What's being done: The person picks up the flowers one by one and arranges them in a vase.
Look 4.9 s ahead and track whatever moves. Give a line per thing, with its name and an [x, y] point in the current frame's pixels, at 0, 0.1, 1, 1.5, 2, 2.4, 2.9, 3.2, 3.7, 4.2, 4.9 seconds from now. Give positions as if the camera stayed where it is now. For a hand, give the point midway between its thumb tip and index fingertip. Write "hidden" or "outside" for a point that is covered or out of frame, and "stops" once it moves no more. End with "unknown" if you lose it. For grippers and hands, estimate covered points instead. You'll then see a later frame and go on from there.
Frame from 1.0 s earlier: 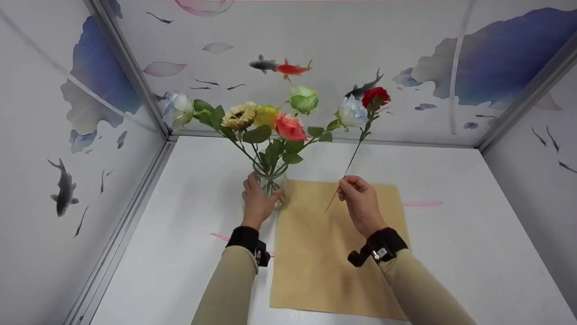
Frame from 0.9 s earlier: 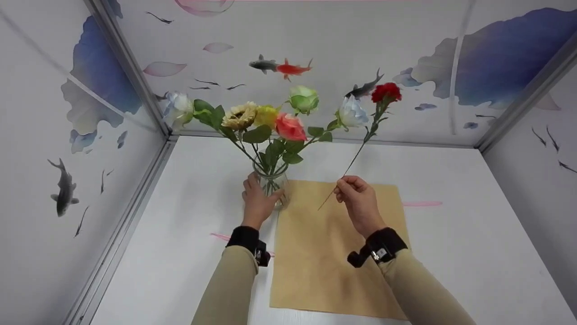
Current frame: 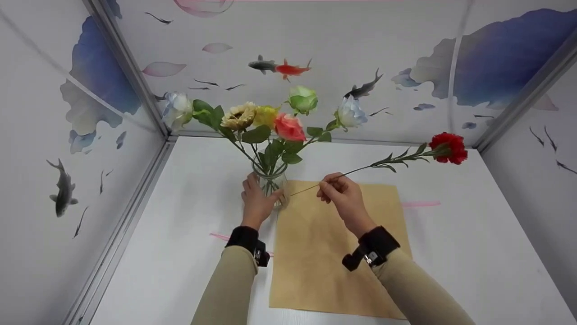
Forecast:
red carnation with long stem: [397, 160] [395, 156] [383, 129] [357, 121] [335, 123] [341, 142] [338, 139] [334, 151] [330, 158] [342, 153] [341, 158]
right hand: [325, 185] [322, 182] [308, 162] [295, 164] [287, 170] [279, 167] [282, 159] [283, 161] [281, 159] [291, 157] [295, 158]

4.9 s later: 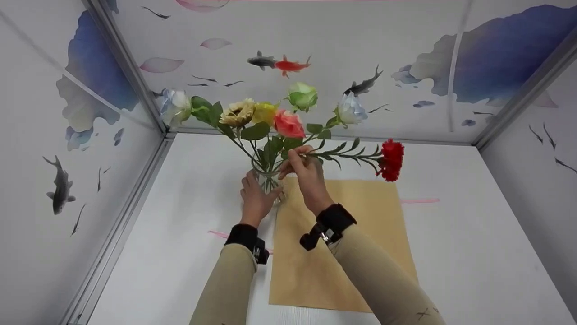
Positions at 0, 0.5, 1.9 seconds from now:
red carnation with long stem: [341, 155] [323, 133] [308, 161]
right hand: [294, 155] [289, 158] [300, 176]

